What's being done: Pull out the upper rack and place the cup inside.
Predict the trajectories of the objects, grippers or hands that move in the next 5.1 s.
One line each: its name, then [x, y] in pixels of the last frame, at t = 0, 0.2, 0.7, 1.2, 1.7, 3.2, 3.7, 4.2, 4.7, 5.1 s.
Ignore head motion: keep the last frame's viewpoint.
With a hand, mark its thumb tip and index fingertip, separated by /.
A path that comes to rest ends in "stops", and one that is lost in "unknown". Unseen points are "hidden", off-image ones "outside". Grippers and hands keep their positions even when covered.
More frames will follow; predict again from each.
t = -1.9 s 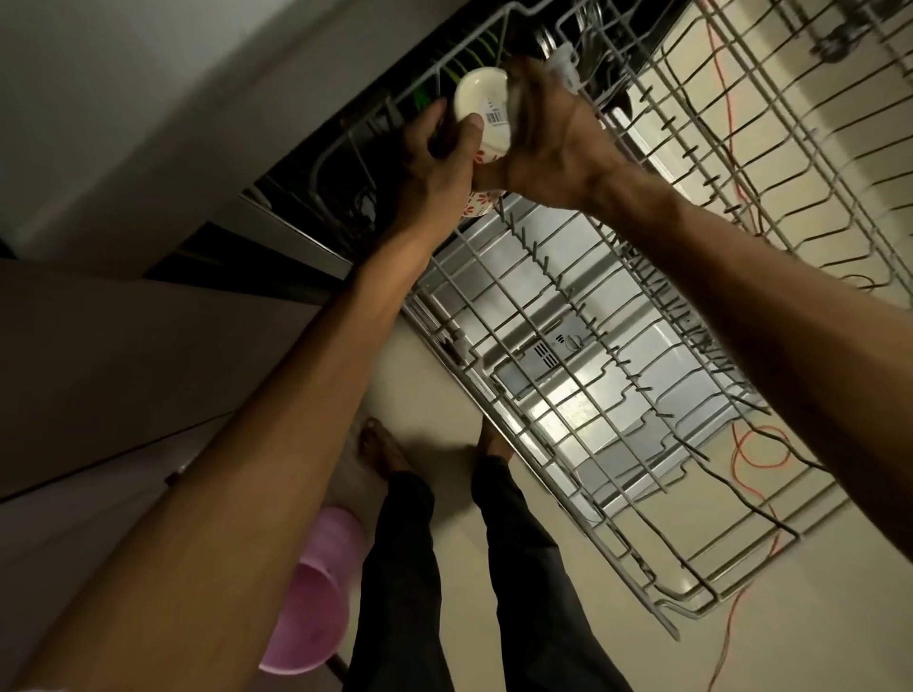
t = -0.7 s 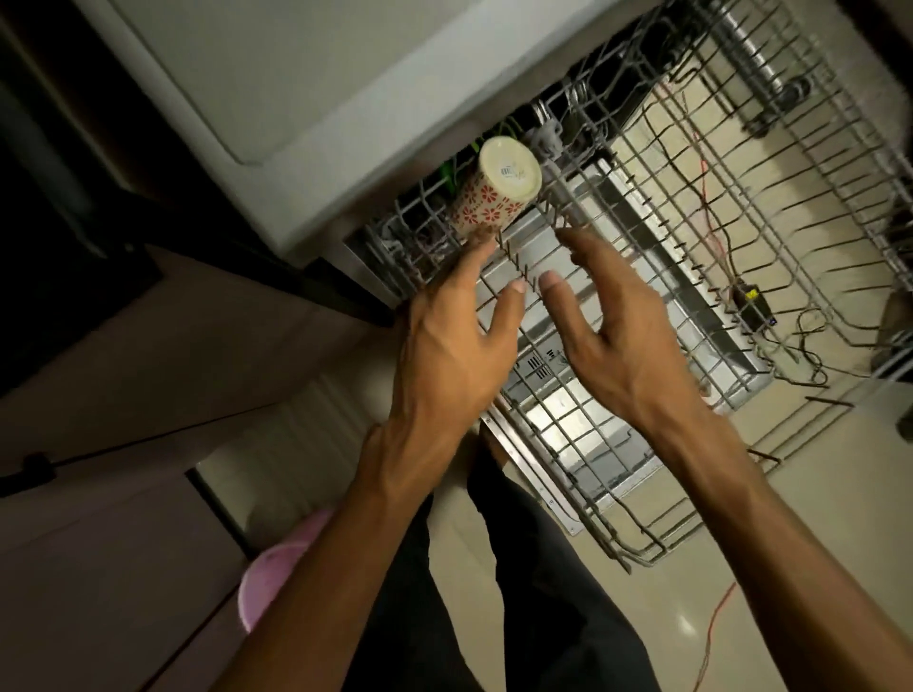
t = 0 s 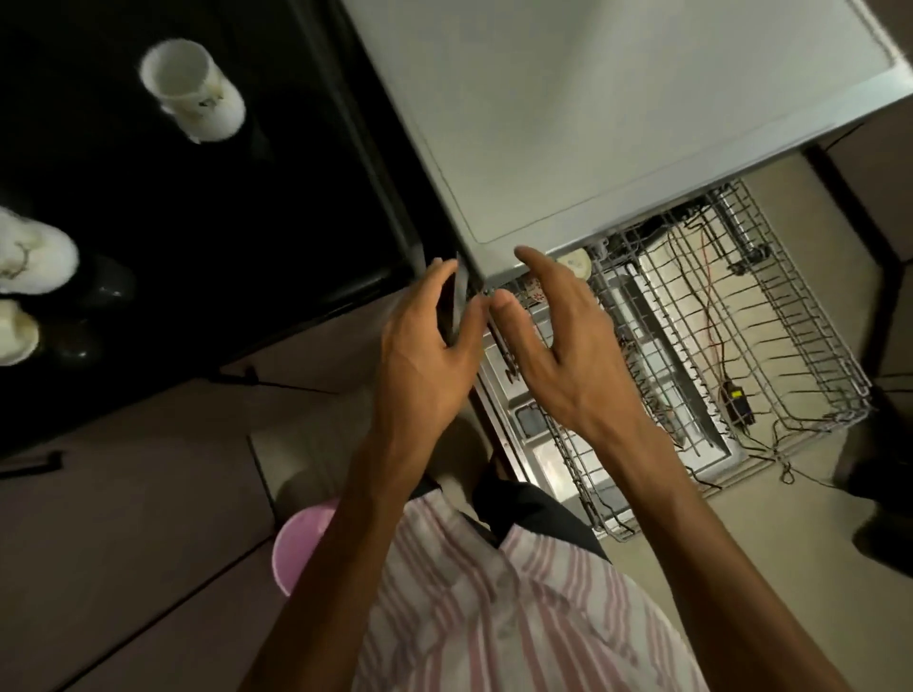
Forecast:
left hand: [484, 301]/[451, 258] [421, 290]/[384, 244] [149, 268]/[116, 220] outside outside outside outside outside outside outside/[25, 263]
right hand: [503, 296]/[522, 247] [432, 281]/[458, 221] [116, 266]/[149, 181] outside outside outside outside outside outside outside

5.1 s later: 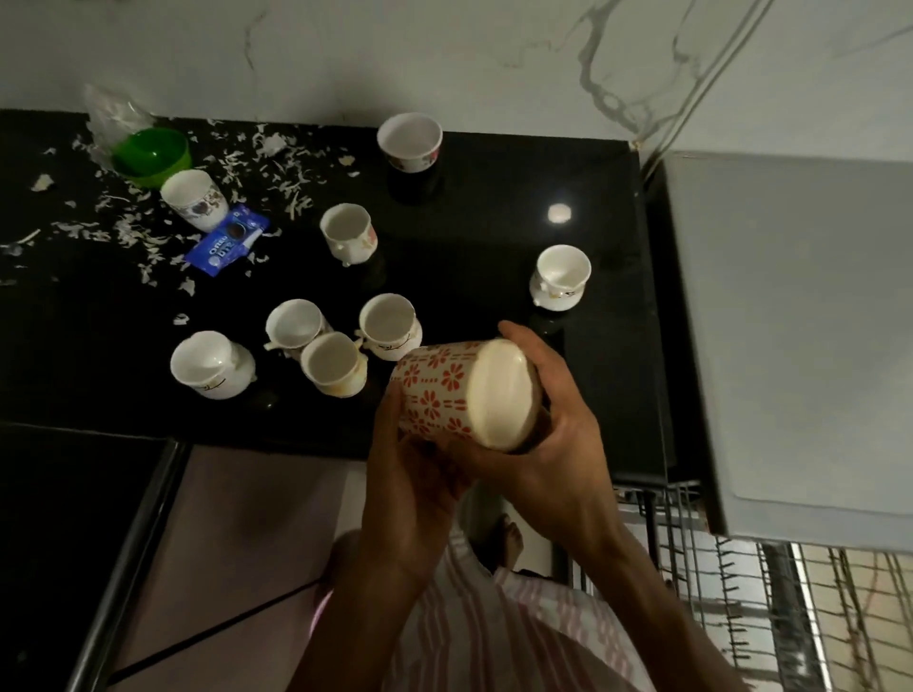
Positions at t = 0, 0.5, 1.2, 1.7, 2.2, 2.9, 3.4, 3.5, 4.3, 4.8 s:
tall mug with red flowers: [466, 392] [511, 489] outside [858, 674] [776, 580] [751, 577] stops
left hand: [400, 394]/[450, 384] [490, 478]/[482, 442] [675, 615]/[701, 640] [858, 689]/[821, 646] [774, 595]/[750, 577] [757, 595]/[733, 566] [821, 651]/[793, 595] [828, 668]/[795, 602] [736, 581]/[683, 502] [532, 471]/[497, 421]
right hand: [442, 451]/[504, 332] [472, 540]/[557, 433] outside/[806, 668] [814, 670]/[889, 658] [752, 578]/[806, 571] [726, 596]/[780, 570] [821, 647]/[885, 635] [856, 669]/[911, 654] [773, 584]/[794, 519] [551, 496]/[565, 430]

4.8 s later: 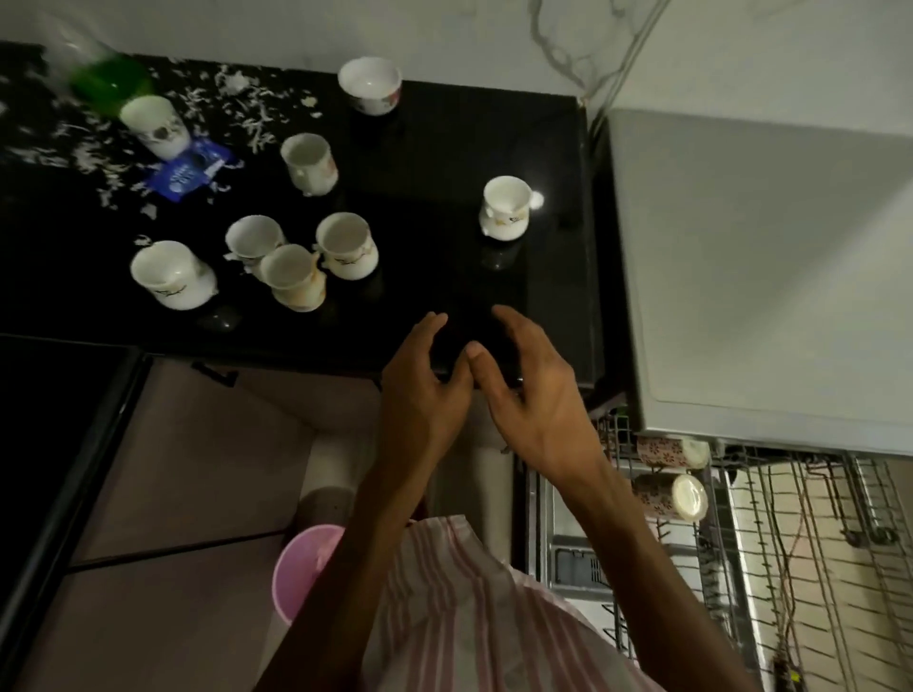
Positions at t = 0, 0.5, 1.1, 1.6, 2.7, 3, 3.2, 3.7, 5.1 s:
small cup with orange pattern: [292, 277] [292, 277] [305, 291] [376, 283] [463, 295] [489, 300] [517, 313] [648, 476] [726, 568]
white cup with bird design: [347, 245] [347, 245] [347, 245] [347, 245] [377, 239] [391, 248] [421, 288] [550, 416] [678, 531]
left hand: [463, 340]/[436, 305] [311, 300]/[279, 269] [309, 288]/[295, 303] [349, 269]/[336, 265] [405, 256]/[356, 217] [420, 263]/[382, 235] [445, 297]/[422, 271] [577, 428]/[567, 399] [711, 551]/[678, 514]
right hand: [474, 344]/[491, 302] [341, 279]/[346, 246] [338, 304]/[353, 272] [373, 290]/[382, 273] [448, 308]/[472, 277] [484, 307]/[501, 282] [513, 331]/[533, 298] [668, 481]/[643, 459] [713, 555]/[743, 556]

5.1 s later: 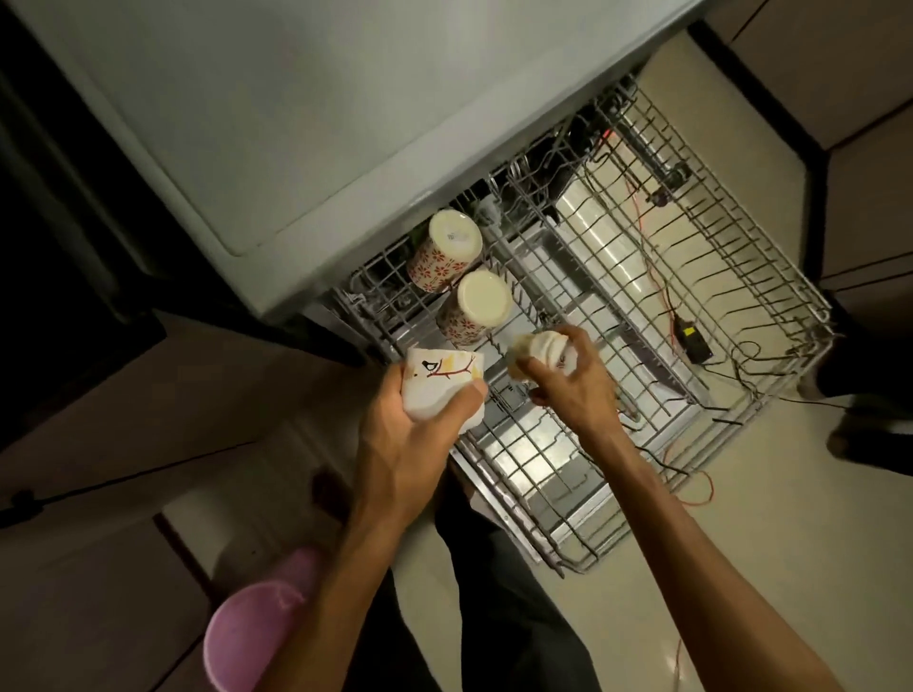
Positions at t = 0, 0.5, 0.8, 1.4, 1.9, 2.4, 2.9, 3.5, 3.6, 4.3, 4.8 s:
small cup with orange pattern: [542, 357] [515, 340] [509, 341] [508, 353] stops
white cup with bird design: [442, 385] [447, 356] [446, 359] [464, 362] [560, 418] [547, 399] [533, 398] stops
left hand: [478, 388]/[440, 358] [477, 365]/[442, 329] [479, 364]/[440, 336] [490, 365]/[459, 337] [543, 392]/[580, 405] [534, 389]/[538, 403] [520, 391]/[523, 401] [531, 382]/[520, 377] [527, 377]/[525, 368] [32, 371]/[55, 303] outside
right hand: [522, 355]/[553, 325] [499, 352]/[526, 312] [488, 361]/[514, 320] [489, 372]/[532, 329] [536, 445]/[567, 393] [524, 412]/[551, 374] [511, 406]/[539, 371] [541, 386]/[562, 361] [547, 369]/[558, 346] [63, 294]/[118, 221] unknown

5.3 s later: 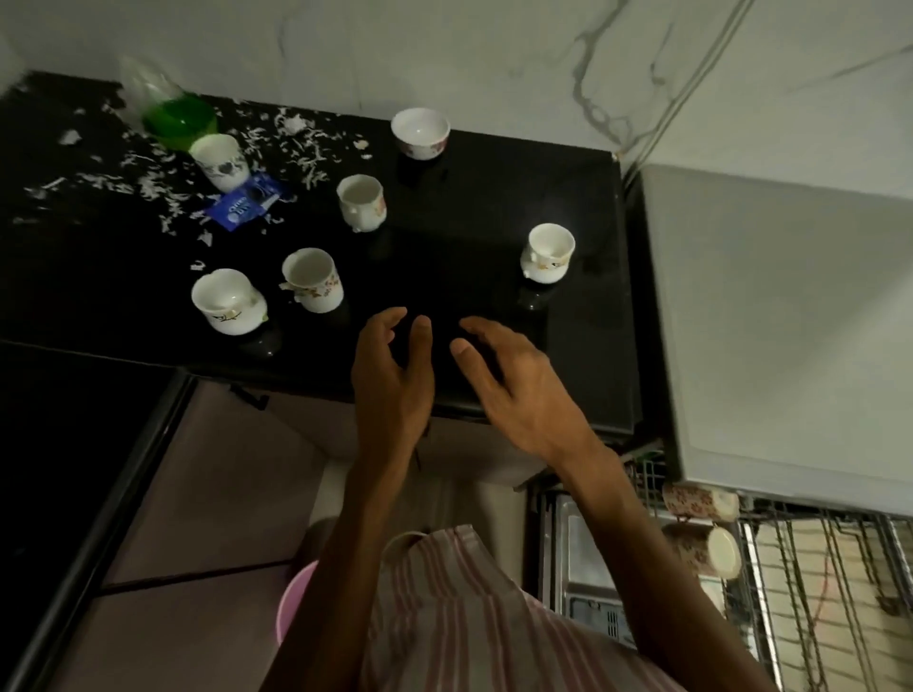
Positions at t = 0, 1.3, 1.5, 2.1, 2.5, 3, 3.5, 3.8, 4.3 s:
white cup with floral border: [312, 280] [320, 279] [347, 287] [439, 372] [542, 450] [652, 549] outside outside [854, 649]
left hand: [416, 318]/[400, 306] [307, 311]/[295, 306] [326, 320]/[315, 309] [459, 410]/[426, 361] [543, 489]/[531, 428] [673, 594]/[648, 530] outside/[738, 652] outside [828, 624]/[826, 606]
right hand: [456, 344]/[459, 318] [322, 298]/[339, 282] [349, 306]/[362, 289] [439, 373]/[445, 376] [567, 462]/[548, 464] [646, 613]/[685, 541] outside/[771, 679] outside [814, 631]/[859, 639]

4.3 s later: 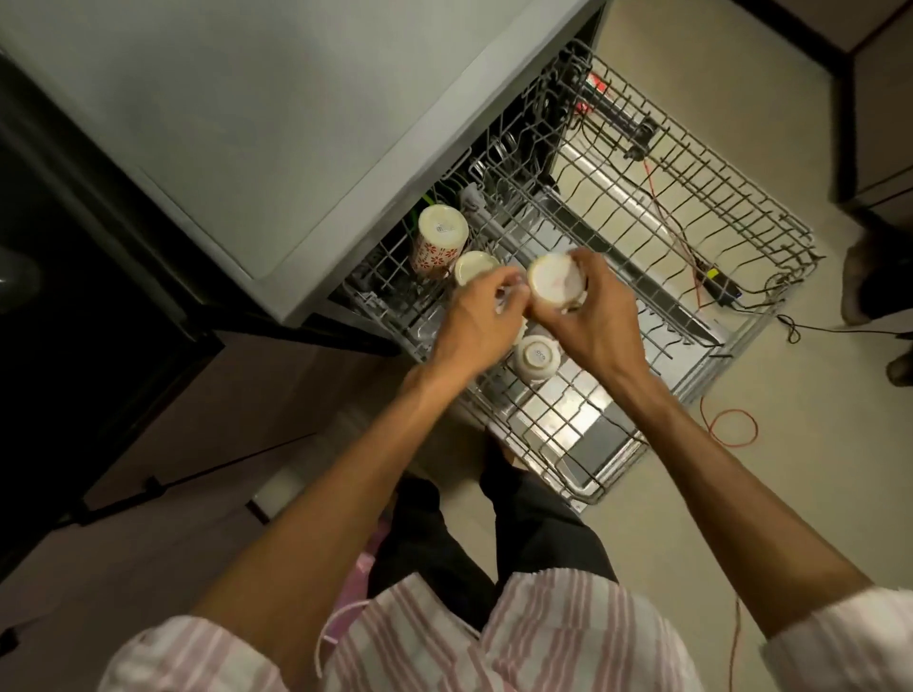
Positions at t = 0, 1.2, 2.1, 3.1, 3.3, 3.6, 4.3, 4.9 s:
tall mug with red flowers: [474, 270] [474, 270] [474, 270] [465, 289] [465, 289] [466, 289] [483, 282] [483, 282]
white cup with floral border: [556, 281] [476, 214] [475, 226] [478, 229] [478, 229] [480, 229] [466, 233] [466, 233]
left hand: [523, 286]/[523, 264] [443, 217]/[448, 217] [484, 234]/[465, 220] [488, 235]/[475, 203] [490, 240]/[474, 206] [491, 239]/[471, 204] [471, 286]/[457, 258] [372, 336]/[345, 298]
right hand: [521, 303]/[565, 260] [466, 236]/[484, 193] [472, 247]/[473, 205] [474, 256]/[471, 257] [474, 257]/[471, 257] [474, 256]/[473, 254] [493, 259]/[499, 247] [363, 316]/[374, 279]

